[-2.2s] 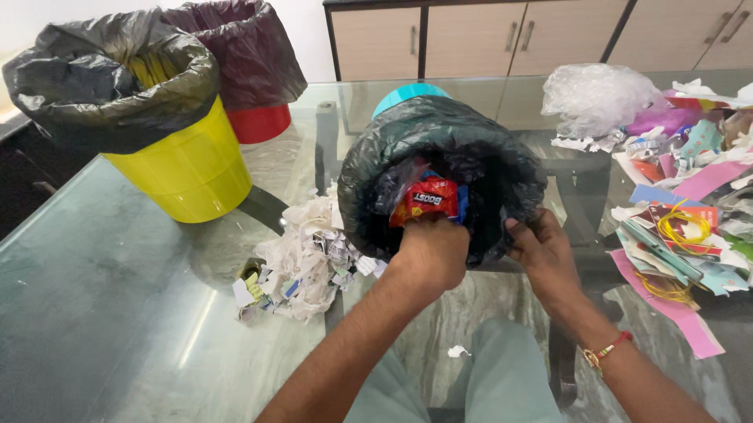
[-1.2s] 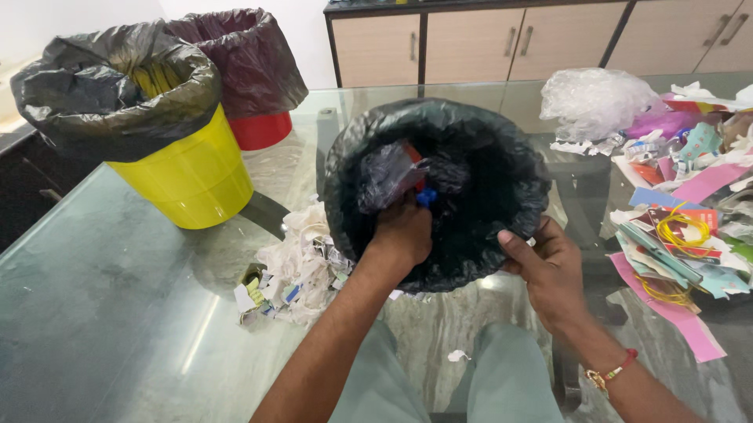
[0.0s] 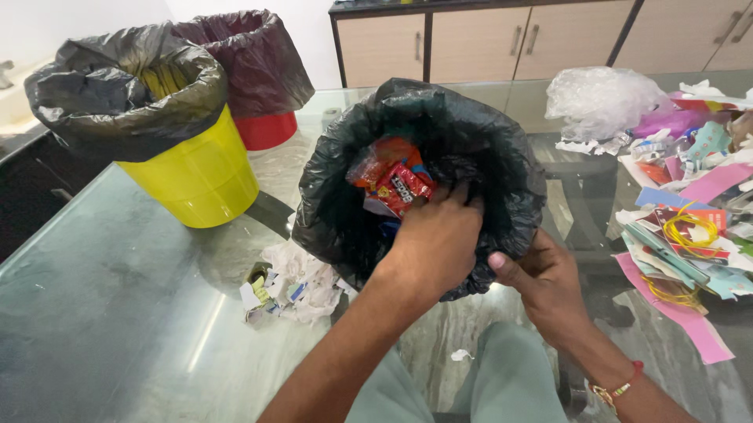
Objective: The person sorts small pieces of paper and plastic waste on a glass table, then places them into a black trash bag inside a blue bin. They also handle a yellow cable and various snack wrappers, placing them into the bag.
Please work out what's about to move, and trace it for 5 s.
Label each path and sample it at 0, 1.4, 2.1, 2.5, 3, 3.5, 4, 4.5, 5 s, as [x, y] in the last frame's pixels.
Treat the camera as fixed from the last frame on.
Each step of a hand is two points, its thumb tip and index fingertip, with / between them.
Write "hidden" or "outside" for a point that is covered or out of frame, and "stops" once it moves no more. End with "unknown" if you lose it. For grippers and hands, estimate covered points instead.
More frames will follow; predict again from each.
blue bin with black liner: [421, 188] [481, 123] [513, 137] [517, 140] [535, 123] [428, 125] [204, 176] [51, 253] [7, 269]
bunch of snack wrappers: [394, 179] [463, 106] [496, 113] [501, 107] [518, 90] [410, 91] [217, 128] [85, 208] [47, 225]
left hand: [456, 238]/[464, 217] [403, 163]/[443, 122] [439, 172]/[441, 109] [473, 189]/[418, 85] [478, 196]/[429, 124] [371, 208]/[319, 125] [161, 264]/[107, 194] [45, 346]/outside [11, 350]/outside
right hand: [494, 257]/[494, 235] [539, 233]/[603, 161] [536, 226]/[599, 161] [523, 221]/[578, 179] [540, 218]/[553, 188] [489, 228]/[494, 201] [305, 260]/[305, 219] [173, 321]/[169, 266] [133, 321]/[142, 286]

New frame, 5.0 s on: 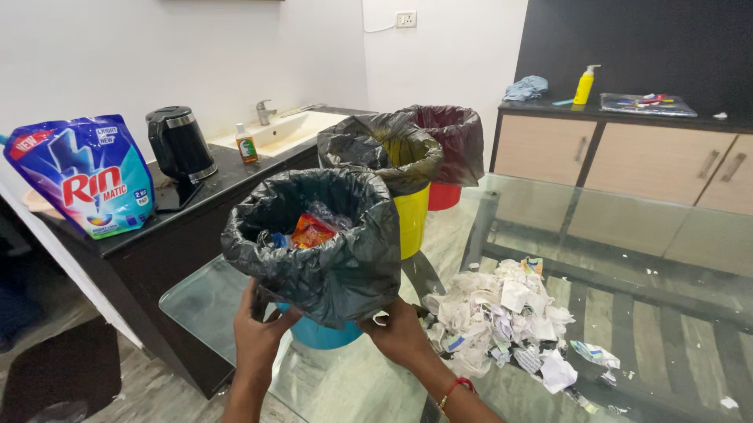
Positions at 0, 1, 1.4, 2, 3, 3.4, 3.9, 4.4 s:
blue bin with black liner: [315, 256] [300, 250] stops
bunch of snack wrappers: [312, 231] [312, 215] stops
yellow bin with black liner: [386, 167] [386, 167] [390, 164] [398, 159] [495, 128] [742, 138] outside outside
left hand: [298, 309]/[265, 272] [436, 262]/[430, 249] [453, 174]/[436, 145] [430, 184]/[417, 153] [506, 181]/[513, 164] [632, 242]/[671, 228] [724, 316]/[714, 277] [701, 291]/[638, 230]
right hand: [358, 319]/[367, 295] [490, 283]/[488, 267] [576, 259]/[574, 245] [579, 258]/[577, 248] [638, 237]/[633, 224] outside outside outside

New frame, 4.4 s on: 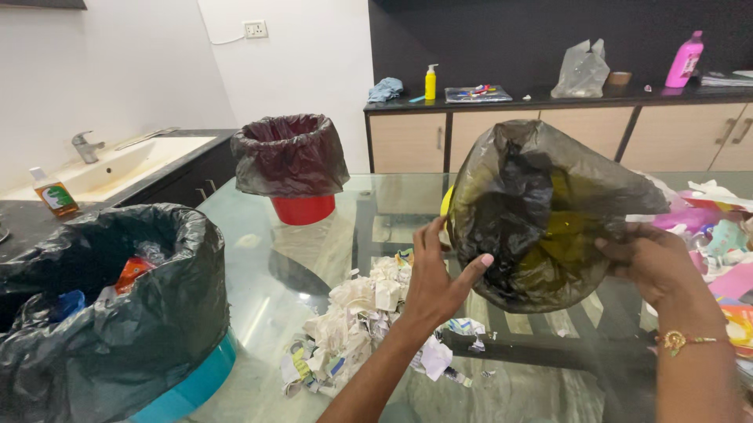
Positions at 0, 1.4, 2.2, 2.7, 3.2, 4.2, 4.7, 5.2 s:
yellow bin with black liner: [539, 215] [531, 259] [543, 266] [540, 265] [532, 271] [550, 289] [538, 266] [527, 258]
coiled yellow cable: [742, 329] [742, 329] [725, 338] [735, 319] [700, 335] hidden hidden hidden
left hand: [491, 262]/[443, 216] [481, 306]/[459, 283] [488, 314]/[461, 285] [487, 309]/[462, 294] [472, 315]/[460, 314] [506, 324]/[483, 332] [470, 287]/[471, 305] [456, 285]/[457, 299]
right hand: [609, 245]/[616, 230] [711, 314]/[715, 305] [728, 352]/[752, 339] [735, 335]/[737, 336] [724, 362]/[725, 357] [515, 287]/[519, 280] [519, 290]/[510, 276] [543, 190]/[575, 130]

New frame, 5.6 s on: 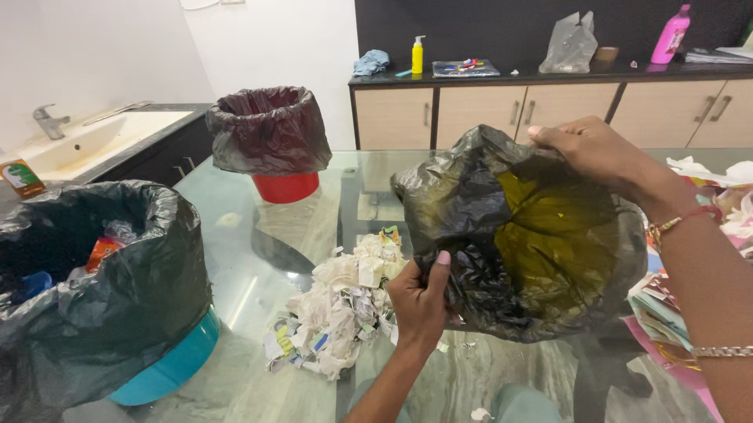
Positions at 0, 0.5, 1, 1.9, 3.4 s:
yellow bin with black liner: [520, 233] [501, 218] [507, 220] [493, 212] [522, 251]
red and white printed card: [707, 306] [707, 306] [707, 306] [707, 306] [690, 291]
left hand: [443, 255]/[453, 267] [409, 251]/[435, 262] [412, 258]/[407, 242] [403, 201]/[390, 215] [446, 235]/[423, 240]
right hand: [535, 132]/[550, 159] [576, 203]/[598, 175] [576, 197]/[589, 176] [679, 246]/[701, 218] [689, 310]/[696, 285]

